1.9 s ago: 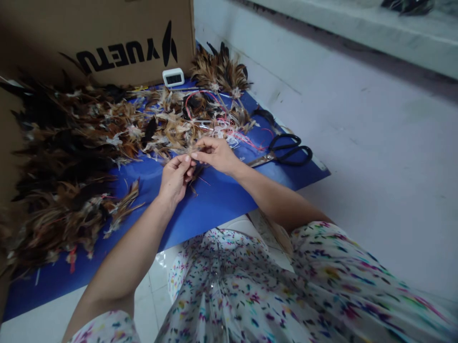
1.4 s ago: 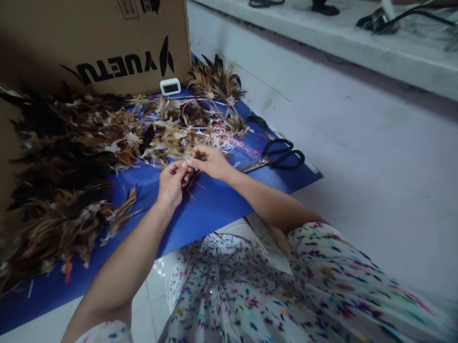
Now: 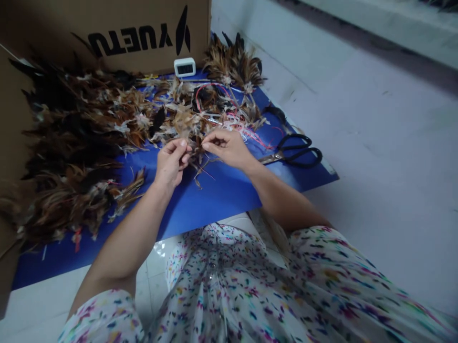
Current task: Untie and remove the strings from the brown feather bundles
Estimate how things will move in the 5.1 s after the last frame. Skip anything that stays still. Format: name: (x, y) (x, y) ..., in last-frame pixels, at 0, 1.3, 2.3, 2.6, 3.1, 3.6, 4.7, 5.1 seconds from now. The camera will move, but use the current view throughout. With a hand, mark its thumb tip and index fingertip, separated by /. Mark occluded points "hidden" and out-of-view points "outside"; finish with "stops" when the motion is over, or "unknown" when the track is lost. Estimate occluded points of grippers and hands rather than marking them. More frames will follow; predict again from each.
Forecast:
small bunch of brown feathers: (188, 136) (178, 133) (177, 132) (177, 132) (182, 132) (189, 137) (199, 141) (180, 130)
left hand: (193, 138)/(187, 146) (181, 135)/(178, 145) (181, 135)/(177, 144) (182, 134)/(178, 145) (186, 138)/(182, 145) (194, 141)/(188, 148) (200, 146)/(197, 153) (183, 135)/(179, 145)
right hand: (200, 147)/(202, 148) (209, 142)/(213, 135) (204, 168)/(202, 169) (197, 174)/(198, 177) (207, 155)/(207, 157) (206, 155)/(208, 156) (203, 147)/(210, 154) (203, 146)/(200, 145)

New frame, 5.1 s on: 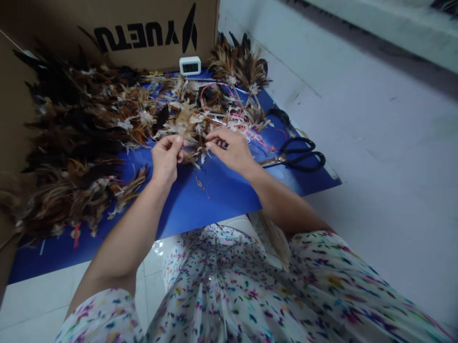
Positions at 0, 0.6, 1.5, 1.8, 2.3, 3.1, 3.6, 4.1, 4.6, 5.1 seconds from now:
small bunch of brown feathers: (184, 129) (176, 127) (202, 138) (206, 141) (206, 143) (192, 139) (173, 126) (178, 129) (191, 135) (193, 136)
left hand: (187, 133)/(182, 143) (179, 128)/(175, 139) (203, 144)/(195, 153) (206, 148)/(199, 156) (207, 149)/(200, 155) (195, 138)/(188, 148) (177, 130)/(173, 140) (182, 131)/(177, 141) (195, 138)/(186, 147) (196, 142)/(191, 149)
right hand: (207, 145)/(204, 144) (199, 159)/(202, 162) (203, 142)/(208, 138) (201, 147)/(207, 144) (199, 150)/(204, 148) (200, 147)/(202, 146) (198, 154)/(196, 157) (202, 145)/(202, 147) (201, 143)/(206, 141) (192, 156)/(196, 153)

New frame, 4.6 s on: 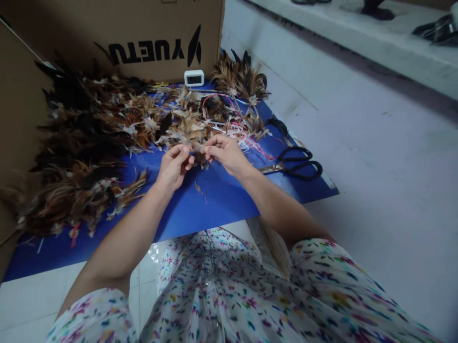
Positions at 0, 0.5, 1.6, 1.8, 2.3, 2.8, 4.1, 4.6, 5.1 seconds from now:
small bunch of brown feathers: (192, 141) (194, 142) (206, 152) (206, 152) (208, 153) (200, 146) (182, 134) (197, 141) (204, 148)
left hand: (195, 144)/(187, 152) (196, 148)/(192, 154) (207, 156)/(200, 163) (207, 156)/(201, 164) (208, 158)/(201, 165) (197, 150)/(190, 154) (184, 138)/(177, 147) (198, 149)/(190, 154) (204, 154)/(198, 158)
right hand: (201, 149)/(206, 148) (191, 161)/(196, 158) (204, 149)/(207, 150) (203, 149)/(206, 151) (201, 154)/(206, 154) (202, 147)/(204, 150) (206, 156)/(208, 158) (206, 146)/(209, 143) (203, 148)/(210, 146)

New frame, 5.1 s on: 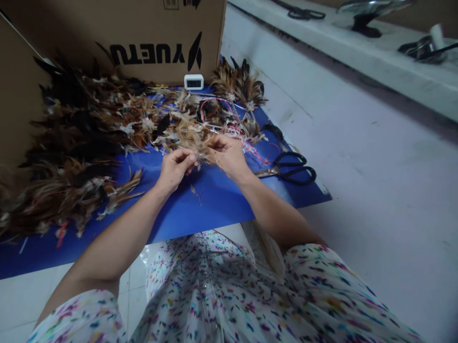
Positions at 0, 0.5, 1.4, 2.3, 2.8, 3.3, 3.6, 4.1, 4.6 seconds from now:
left hand: (200, 156)/(194, 160) (200, 155)/(194, 160) (201, 154)/(195, 160) (200, 152)/(194, 160) (196, 150)/(191, 158) (199, 153)/(194, 161) (196, 156)/(195, 162) (204, 157)/(199, 164) (206, 161)/(200, 168)
right hand: (199, 150)/(206, 148) (194, 150)/(204, 149) (194, 152)/(201, 152) (193, 152)/(200, 147) (190, 158)/(196, 149) (191, 156)/(205, 157) (193, 152)/(197, 153) (197, 153)/(200, 156) (195, 157)/(200, 159)

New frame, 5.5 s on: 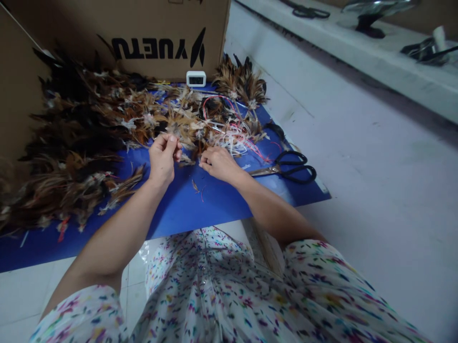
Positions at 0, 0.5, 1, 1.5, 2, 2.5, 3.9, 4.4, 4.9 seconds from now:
small bunch of brown feathers: (179, 128) (179, 129) (188, 131) (198, 138) (204, 143) (203, 143) (179, 125) (173, 123) (179, 125)
left hand: (178, 132)/(175, 142) (179, 133)/(175, 144) (187, 137)/(179, 148) (200, 150)/(194, 158) (202, 151)/(197, 161) (202, 151)/(196, 160) (179, 133)/(174, 144) (172, 128)/(168, 141) (179, 132)/(173, 143)
right hand: (201, 164)/(202, 165) (205, 160)/(204, 163) (204, 149)/(206, 139) (206, 142)/(211, 142) (200, 148)/(207, 149) (198, 152)/(206, 150) (197, 155)/(192, 156) (196, 165)/(191, 168) (201, 155)/(200, 145)

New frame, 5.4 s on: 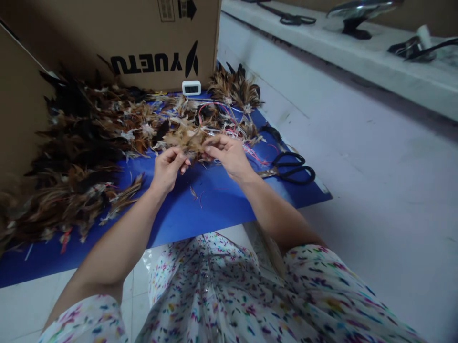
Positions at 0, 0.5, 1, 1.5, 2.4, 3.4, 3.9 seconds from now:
small bunch of brown feathers: (190, 142) (200, 152) (201, 153) (201, 154) (179, 139) (161, 131) (172, 136)
left hand: (189, 153)/(183, 161) (199, 160)/(194, 169) (198, 159)/(193, 169) (200, 160)/(194, 169) (181, 148)/(174, 156) (163, 136)/(160, 148) (170, 139)/(164, 151)
right hand: (202, 148)/(204, 145) (199, 155)/(200, 156) (195, 159)/(199, 159) (198, 162)/(198, 162) (199, 158)/(192, 158) (186, 162)/(184, 164) (188, 154)/(190, 153)

